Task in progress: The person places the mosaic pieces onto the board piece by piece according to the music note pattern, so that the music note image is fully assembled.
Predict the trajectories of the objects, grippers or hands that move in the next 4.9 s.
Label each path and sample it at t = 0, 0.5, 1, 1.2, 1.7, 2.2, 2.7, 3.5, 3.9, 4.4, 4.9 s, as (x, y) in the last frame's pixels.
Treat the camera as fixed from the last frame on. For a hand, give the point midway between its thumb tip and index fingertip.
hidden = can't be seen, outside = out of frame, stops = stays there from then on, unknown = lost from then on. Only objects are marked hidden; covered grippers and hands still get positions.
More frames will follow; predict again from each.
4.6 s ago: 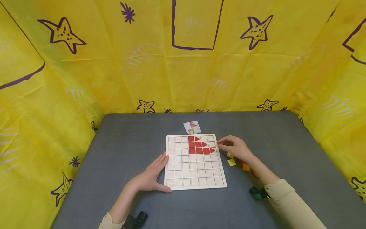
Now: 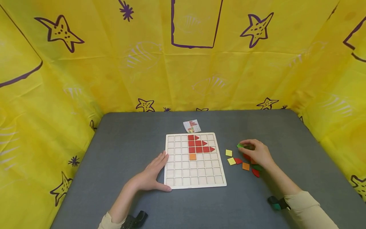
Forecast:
light green square tile: (240, 146) (241, 146) (229, 148) (220, 150) (201, 162) (194, 164) stops
orange square tile: (246, 166) (246, 166) (246, 166) (246, 166) (246, 166) (246, 166) (246, 166) (246, 166) (246, 166) (245, 166) (231, 163)
right hand: (239, 148) (242, 149) (231, 151) (222, 154) (202, 164) (195, 166) (197, 164) (233, 163) (244, 167) (245, 168) (230, 165)

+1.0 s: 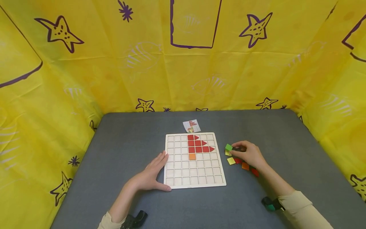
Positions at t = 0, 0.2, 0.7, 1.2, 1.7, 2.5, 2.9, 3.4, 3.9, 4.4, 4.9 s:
light green square tile: (229, 148) (220, 150) (201, 161) (194, 164) stops
orange square tile: (245, 166) (245, 166) (245, 166) (245, 166) (245, 166) (245, 166) (245, 165) (245, 166) (230, 162) (208, 167) (195, 172)
right hand: (230, 151) (222, 154) (202, 164) (195, 166) (196, 163) (232, 163) (243, 167) (245, 168) (229, 165) (207, 169) (194, 175)

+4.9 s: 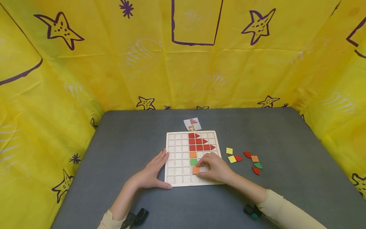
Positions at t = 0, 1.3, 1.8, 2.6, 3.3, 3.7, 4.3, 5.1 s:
red quarter-circle tile: (248, 155) (248, 155) (248, 155) (247, 154) (246, 154) (238, 154) (205, 169) (195, 178)
right hand: (195, 173) (224, 161) (247, 157) (248, 155) (244, 155) (236, 156) (202, 173) (192, 180)

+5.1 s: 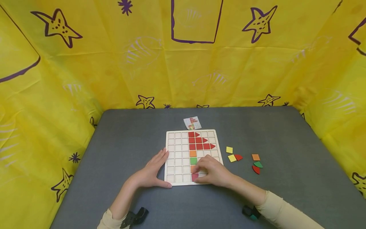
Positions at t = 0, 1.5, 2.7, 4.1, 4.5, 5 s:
yellow square tile: (229, 149) (229, 150) (228, 149) (187, 169) stops
right hand: (192, 179) (229, 153) (228, 152) (187, 171) (187, 171) (202, 163)

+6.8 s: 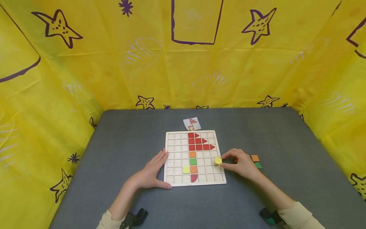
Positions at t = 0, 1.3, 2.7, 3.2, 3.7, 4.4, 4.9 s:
yellow square tile: (218, 161) (187, 178) stops
orange square tile: (255, 158) (255, 158) hidden (255, 158) (255, 157) (240, 154) (212, 159)
right hand: (219, 164) (188, 180) (234, 157) (255, 156) (256, 158) (241, 157) (211, 162)

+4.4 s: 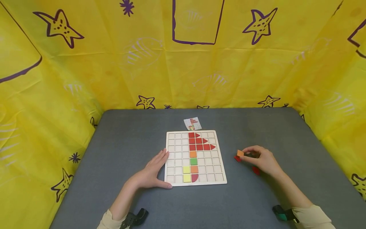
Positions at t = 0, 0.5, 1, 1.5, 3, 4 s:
orange square tile: (240, 154) (213, 159) (187, 168) (179, 169) stops
right hand: (241, 157) (212, 162) (186, 171) (178, 172) (254, 162) (256, 166)

